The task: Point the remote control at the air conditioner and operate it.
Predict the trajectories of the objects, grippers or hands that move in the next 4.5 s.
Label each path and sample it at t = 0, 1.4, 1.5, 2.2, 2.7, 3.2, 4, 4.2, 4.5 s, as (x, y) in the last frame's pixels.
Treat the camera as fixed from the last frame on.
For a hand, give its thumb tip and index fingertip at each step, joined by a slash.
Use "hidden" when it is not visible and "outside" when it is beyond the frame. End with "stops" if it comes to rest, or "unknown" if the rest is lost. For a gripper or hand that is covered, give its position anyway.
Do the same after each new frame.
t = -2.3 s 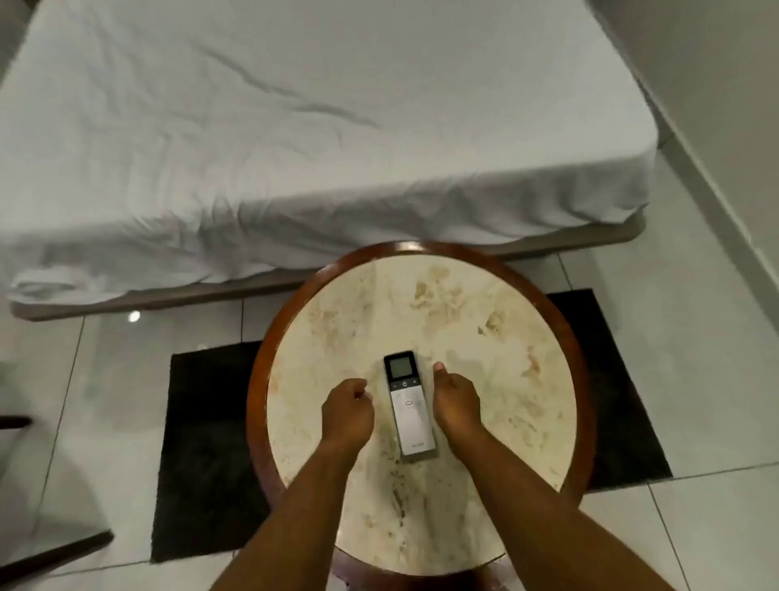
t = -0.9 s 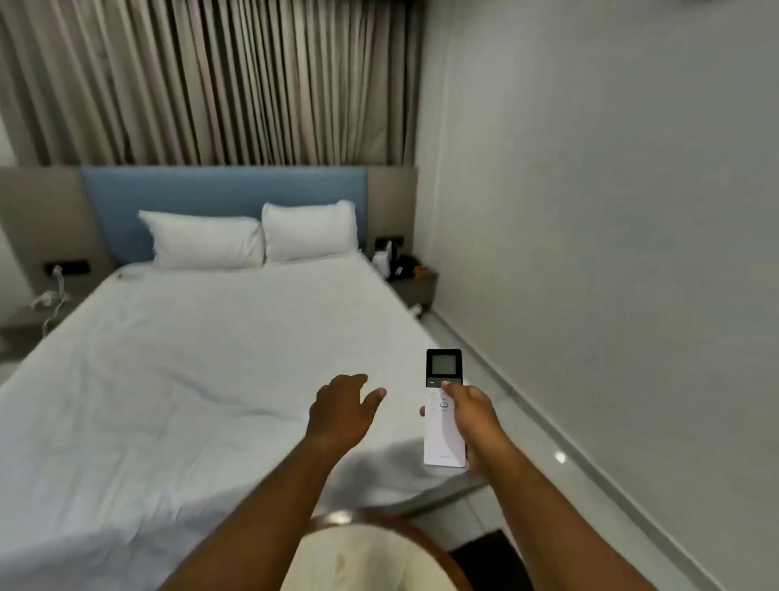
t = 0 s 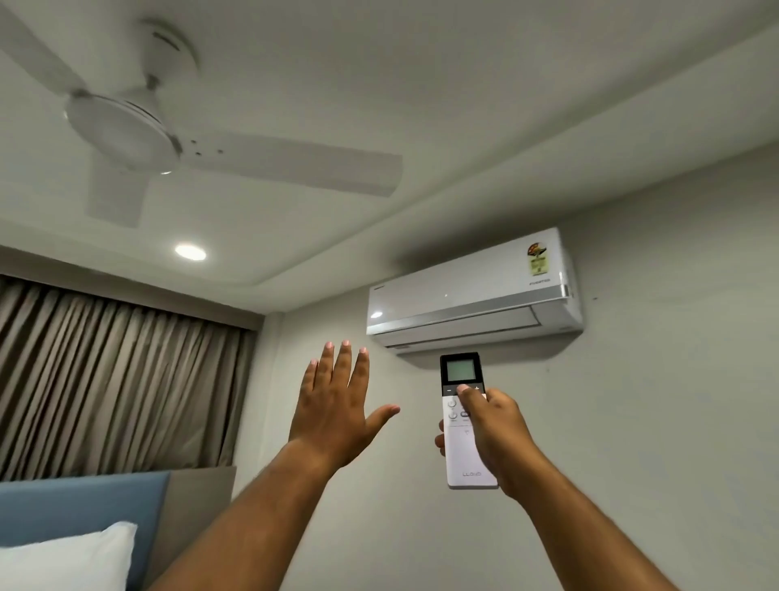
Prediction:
white remote control with black display top: (467, 419) (509, 367) (507, 368) (523, 359) (533, 370) (529, 379) (525, 392) stops
left hand: (396, 402)/(361, 341) (422, 357)/(373, 291) (422, 356)/(371, 290) (435, 356)/(382, 289) (446, 370)/(395, 298) (443, 371)/(394, 301) (438, 376)/(390, 305) stops
right hand: (463, 386)/(460, 404) (500, 344)/(497, 351) (501, 348)/(497, 355) (519, 343)/(515, 351) (530, 353)/(525, 359) (528, 361)/(521, 368) (525, 374)/(519, 382) stops

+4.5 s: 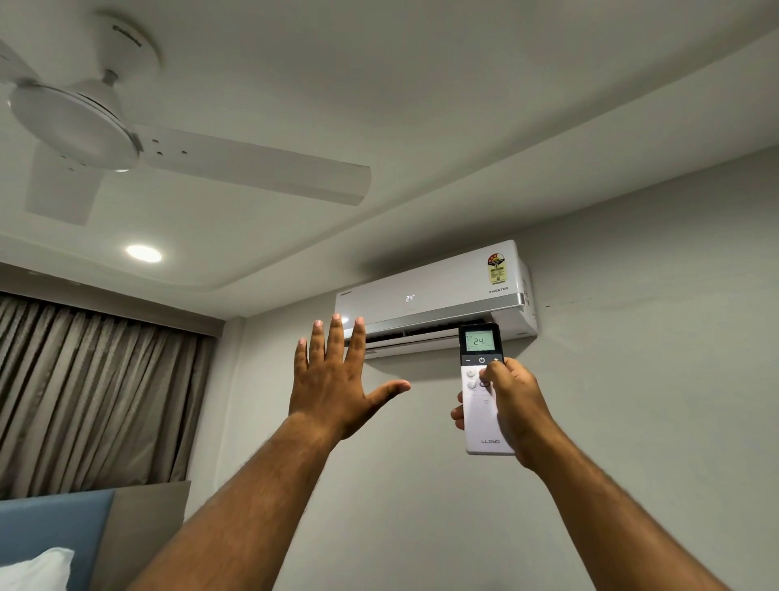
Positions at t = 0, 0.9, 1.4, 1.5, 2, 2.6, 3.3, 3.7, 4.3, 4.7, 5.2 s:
white remote control with black display top: (486, 389) (494, 392) (495, 397) (495, 397) (493, 393) (491, 392) (493, 397) (488, 400) (476, 408) stops
left hand: (402, 382)/(354, 315) (406, 387)/(359, 319) (411, 387)/(363, 319) (411, 390)/(362, 321) (407, 388)/(358, 321) (401, 395)/(353, 326) (403, 394)/(354, 327) (398, 396)/(350, 331) (391, 397)/(344, 331) (388, 397)/(342, 331) (384, 395)/(336, 328)
right hand: (484, 374)/(481, 380) (491, 378)/(487, 380) (491, 385)/(487, 382) (492, 385)/(488, 384) (490, 381)/(486, 383) (488, 380)/(485, 382) (490, 384)/(486, 384) (485, 388)/(479, 388) (473, 395)/(468, 395) stops

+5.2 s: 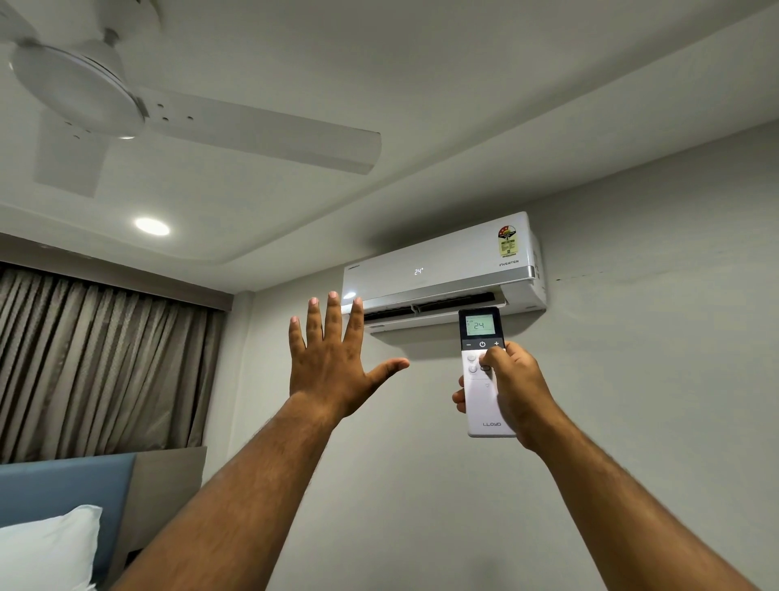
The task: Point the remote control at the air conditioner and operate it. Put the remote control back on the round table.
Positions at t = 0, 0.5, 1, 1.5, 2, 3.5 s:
white remote control with black display top: (487, 372) (483, 376) (481, 381) (478, 385) (454, 379) hidden
left hand: (399, 359)/(351, 294) (396, 359)/(347, 293) (399, 361)/(350, 297) (397, 360)/(349, 303) (376, 332)/(355, 342) unknown
right hand: (484, 359)/(478, 359) (480, 363)/(475, 364) (479, 371)/(476, 371) (477, 373)/(475, 378) (455, 368)/(452, 373) unknown

